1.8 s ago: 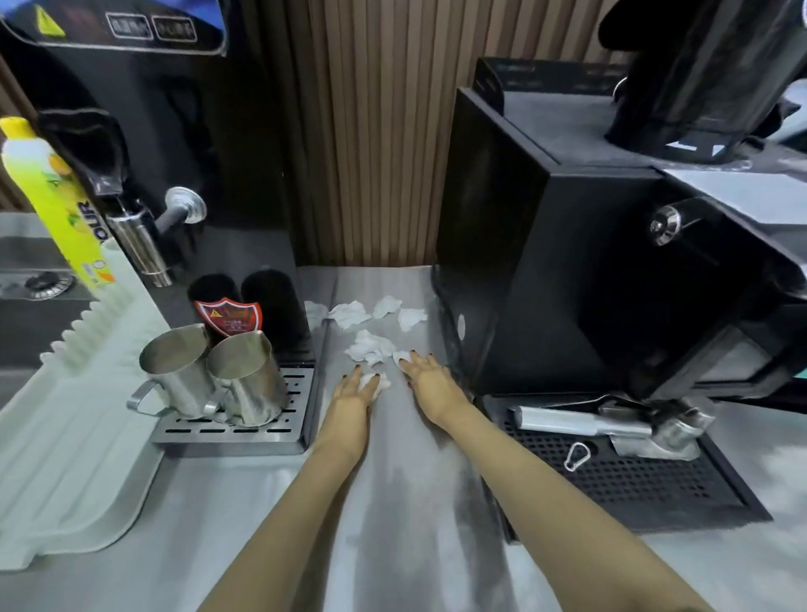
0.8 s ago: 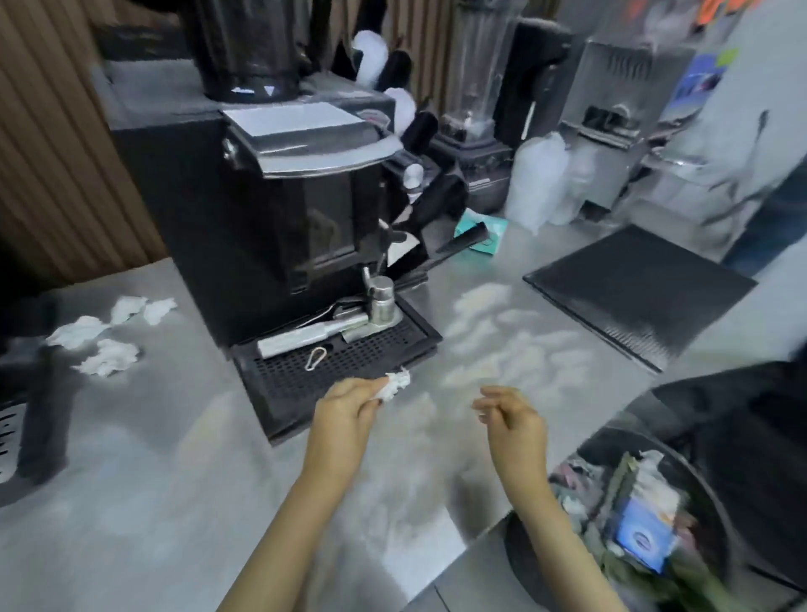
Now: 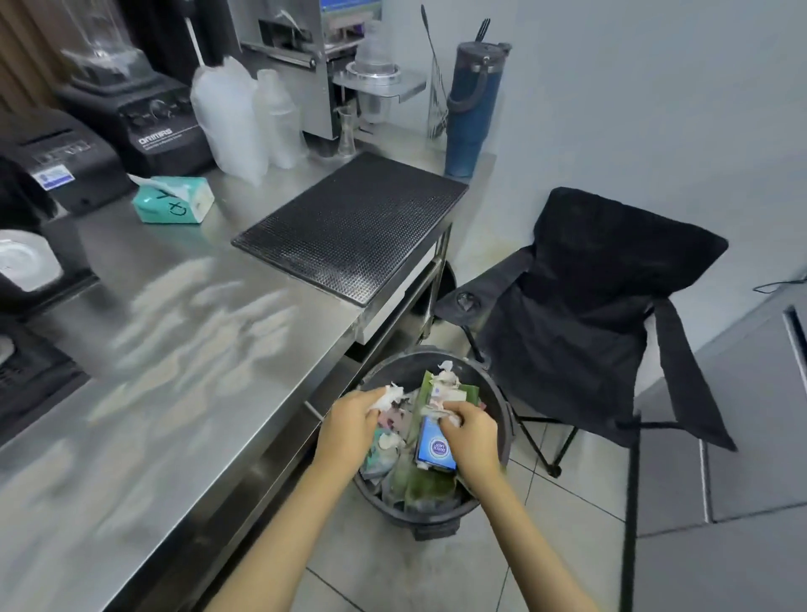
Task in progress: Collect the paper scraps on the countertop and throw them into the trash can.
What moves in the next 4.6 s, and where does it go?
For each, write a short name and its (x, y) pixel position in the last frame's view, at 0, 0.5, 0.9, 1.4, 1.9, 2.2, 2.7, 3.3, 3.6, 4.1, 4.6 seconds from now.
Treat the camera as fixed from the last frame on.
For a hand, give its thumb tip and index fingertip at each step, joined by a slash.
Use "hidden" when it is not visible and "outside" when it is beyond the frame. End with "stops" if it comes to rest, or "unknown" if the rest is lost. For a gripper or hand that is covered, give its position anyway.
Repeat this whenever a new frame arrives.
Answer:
large crumpled white paper scrap: outside outside outside outside outside outside outside outside outside (250, 461) (381, 382)
small crumpled white paper scrap: outside outside outside outside outside outside outside outside outside (357, 452) (404, 365)
left hand: (372, 411)/(383, 384) (371, 408)/(369, 375) (321, 398)/(318, 354) outside outside outside outside outside outside (233, 477)/(246, 464) (379, 395)/(377, 381)
right hand: (450, 421)/(445, 407) (421, 370)/(428, 347) (382, 368)/(380, 333) (90, 478)/(63, 427) outside outside outside outside outside (356, 457)/(352, 441) (405, 361)/(409, 346)

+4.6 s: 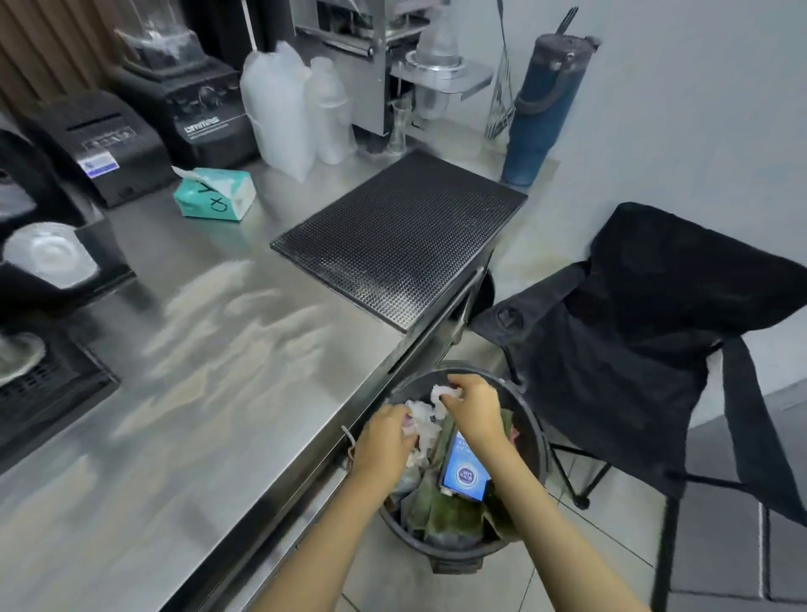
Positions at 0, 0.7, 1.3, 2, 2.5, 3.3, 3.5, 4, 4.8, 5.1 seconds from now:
wide crumpled white paper scrap: outside outside outside outside outside outside outside (307, 544) (428, 405) hidden
small crumpled white paper scrap: outside outside outside outside outside outside outside (397, 516) (441, 375) hidden
left hand: (414, 432)/(413, 415) (323, 401)/(311, 361) outside outside outside outside outside (273, 562)/(299, 555) (414, 416)/(426, 385) (414, 405)/(422, 377)
right hand: (446, 396)/(450, 378) (401, 367)/(393, 333) outside outside outside outside outside (394, 555)/(385, 533) (460, 373)/(448, 357) (474, 374)/(461, 356)

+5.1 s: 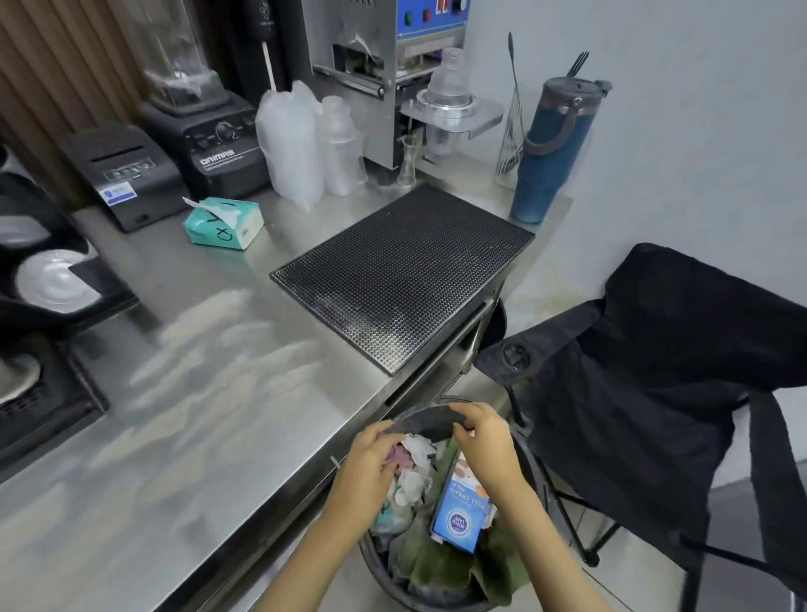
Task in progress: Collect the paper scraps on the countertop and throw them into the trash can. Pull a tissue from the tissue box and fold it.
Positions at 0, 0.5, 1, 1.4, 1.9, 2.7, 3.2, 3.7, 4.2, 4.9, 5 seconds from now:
white tissue sheet: (214, 211) (214, 211) (214, 211) (208, 208) (206, 195) (222, 107) (298, 171) (297, 340) (49, 559) hidden hidden
left hand: (393, 453)/(405, 424) (276, 380)/(276, 354) (224, 265)/(187, 245) (239, 241)/(182, 220) (250, 239)/(193, 215) (249, 245)/(186, 217) (292, 187)/(291, 168) (262, 293)/(240, 253) (31, 546)/outside unknown
right hand: (459, 424)/(448, 402) (383, 360)/(369, 341) (245, 227)/(244, 218) (206, 220)/(224, 210) (222, 195)/(226, 203) (247, 76)/(240, 82) (302, 112)/(286, 104) (324, 296)/(329, 233) (92, 496)/(36, 459) unknown

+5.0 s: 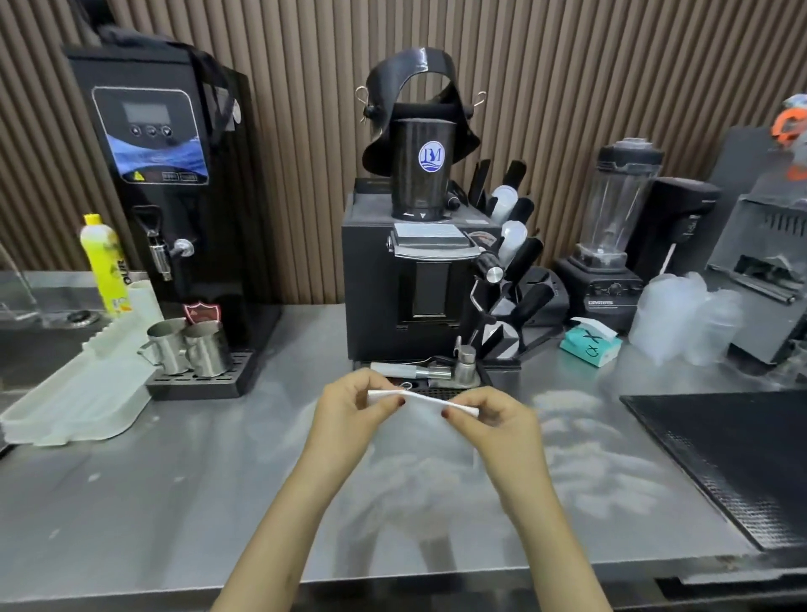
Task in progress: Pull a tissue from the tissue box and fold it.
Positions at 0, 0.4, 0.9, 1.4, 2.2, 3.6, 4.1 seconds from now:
white tissue sheet: (424, 399) (394, 417) (389, 427) (406, 444) (362, 434) (315, 374) (309, 405)
left hand: (400, 398)/(401, 404) (370, 396)/(379, 391) (372, 410)/(378, 405) (374, 444)/(380, 440) (338, 447)/(345, 438) (301, 384)/(308, 383) (297, 415)/(301, 420)
right hand: (442, 415)/(445, 410) (425, 396)/(414, 390) (417, 412)/(406, 409) (433, 438)/(422, 435) (389, 439)/(378, 429) (349, 405)/(338, 396) (345, 447)/(339, 434)

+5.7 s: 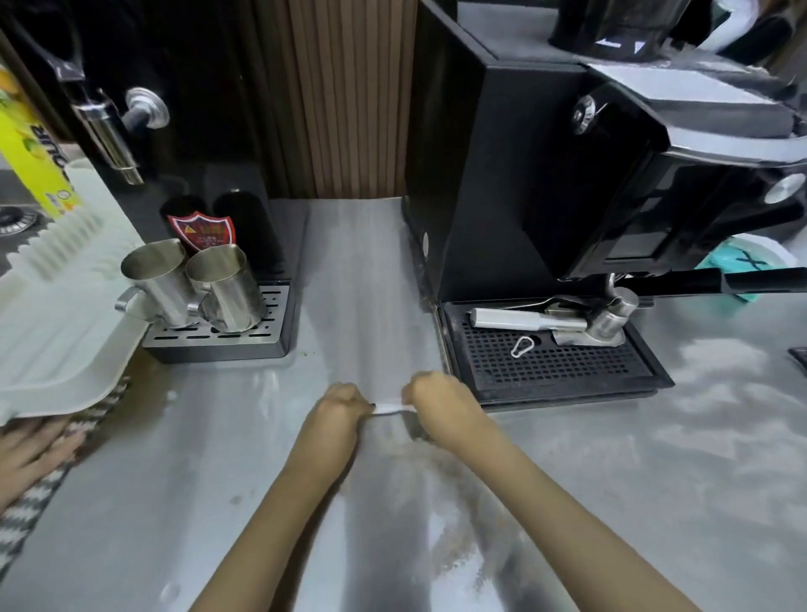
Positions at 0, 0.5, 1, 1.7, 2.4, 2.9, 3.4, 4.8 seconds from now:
white tissue sheet: (391, 409) (394, 464) (384, 440) (409, 536) (412, 560) (419, 444) (472, 480) (465, 550)
left hand: (356, 408)/(367, 414) (371, 478)/(375, 500) (359, 464)/(373, 477) outside outside (400, 469)/(405, 487) (454, 494)/(458, 510) (458, 528)/(456, 529)
right hand: (428, 401)/(417, 397) (437, 466)/(429, 462) (413, 425)/(408, 426) (424, 504)/(433, 515) (429, 529)/(436, 529) (435, 435)/(438, 434) (499, 479)/(500, 480) outside

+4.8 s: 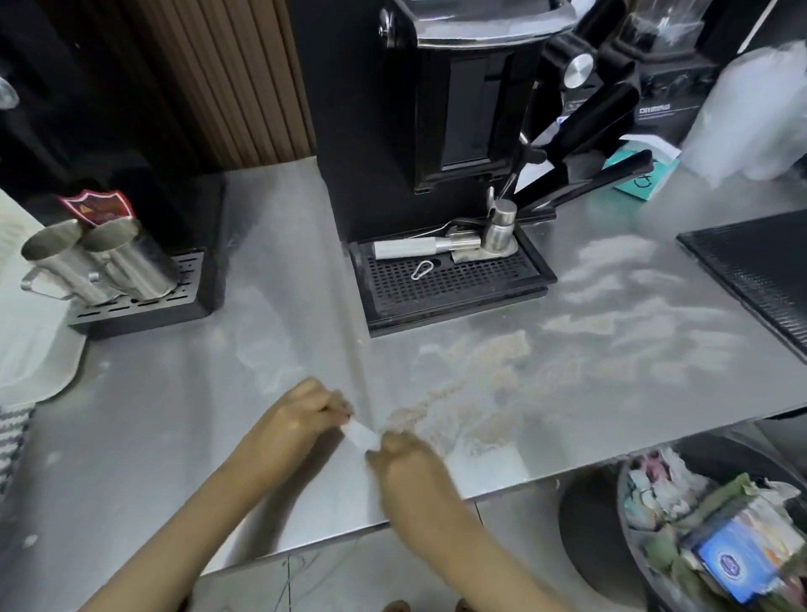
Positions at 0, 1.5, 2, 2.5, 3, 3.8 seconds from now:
white tissue sheet: (361, 435) hidden (503, 411) (385, 398) (481, 368) (518, 407)

